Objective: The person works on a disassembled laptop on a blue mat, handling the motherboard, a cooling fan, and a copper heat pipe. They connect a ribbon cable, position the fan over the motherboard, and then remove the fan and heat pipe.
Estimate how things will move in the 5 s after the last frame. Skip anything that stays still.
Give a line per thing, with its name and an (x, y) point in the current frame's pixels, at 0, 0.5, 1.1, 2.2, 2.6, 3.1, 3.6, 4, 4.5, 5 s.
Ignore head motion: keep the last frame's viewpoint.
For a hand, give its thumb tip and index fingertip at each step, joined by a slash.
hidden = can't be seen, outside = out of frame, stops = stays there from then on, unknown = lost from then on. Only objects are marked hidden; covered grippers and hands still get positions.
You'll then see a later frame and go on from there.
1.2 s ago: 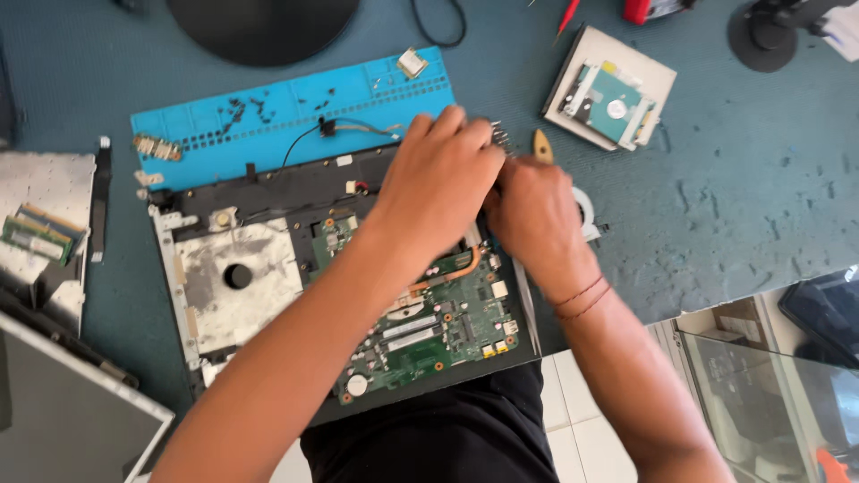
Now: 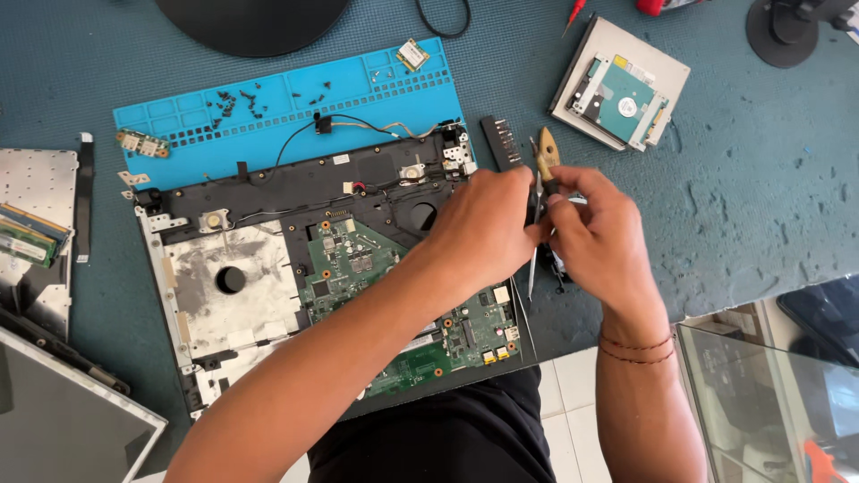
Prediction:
black and red screwdriver: (548, 199) (547, 221) (562, 270) (515, 320) (525, 328) (473, 294) (476, 273) (528, 266) (543, 245) hidden
silver cooling fan: (596, 231) (596, 231) (596, 231) (583, 228) (611, 185) stops
black-handled pry blade: hidden hidden (556, 211) (525, 215) (556, 193) (561, 186) stops
thin metal spudger: (533, 262) (533, 262) (533, 262) (533, 262) (565, 218) (555, 203) stops
left hand: (541, 230)/(528, 199) (532, 215)/(522, 191) (561, 273)/(552, 270) (499, 304)/(487, 309) (511, 309)/(493, 317) (431, 283)/(417, 296) (382, 337)/(370, 293) (389, 325)/(386, 282) (393, 329)/(387, 266) (400, 329)/(393, 267)
right hand: (564, 204)/(552, 180) (579, 210)/(547, 190) (570, 293)/(541, 292) (539, 298)/(553, 305) (609, 262)/(618, 273) (519, 329)/(535, 243) (493, 278)/(501, 258) (549, 262)/(574, 220) (539, 227)/(544, 193) (509, 243)/(503, 205)

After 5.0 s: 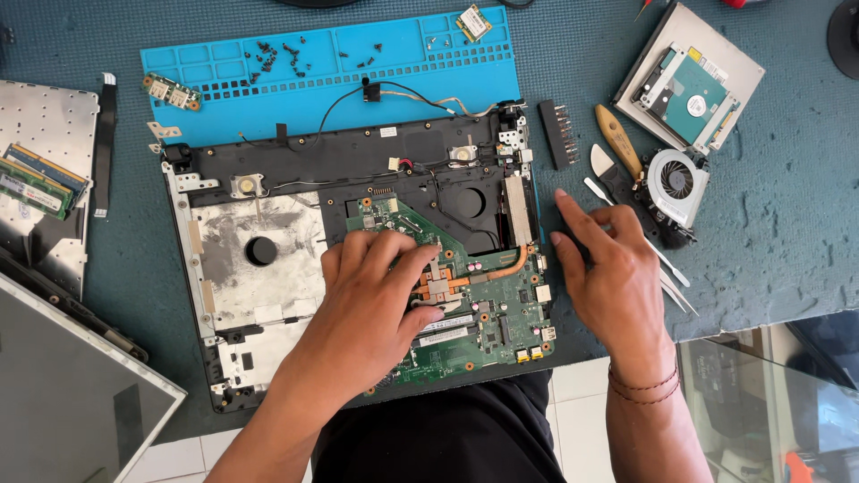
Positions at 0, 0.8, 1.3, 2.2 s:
copper heat pipe with heatsink: (497, 272) (505, 291) (503, 292) (494, 275)
left hand: (439, 316)/(437, 251) (439, 336)/(440, 277) (442, 333)/(443, 280) (440, 318)/(441, 265)
right hand: (560, 237)/(560, 195) (561, 241)/(551, 234) (570, 250)/(555, 233) (525, 259)/(539, 219)

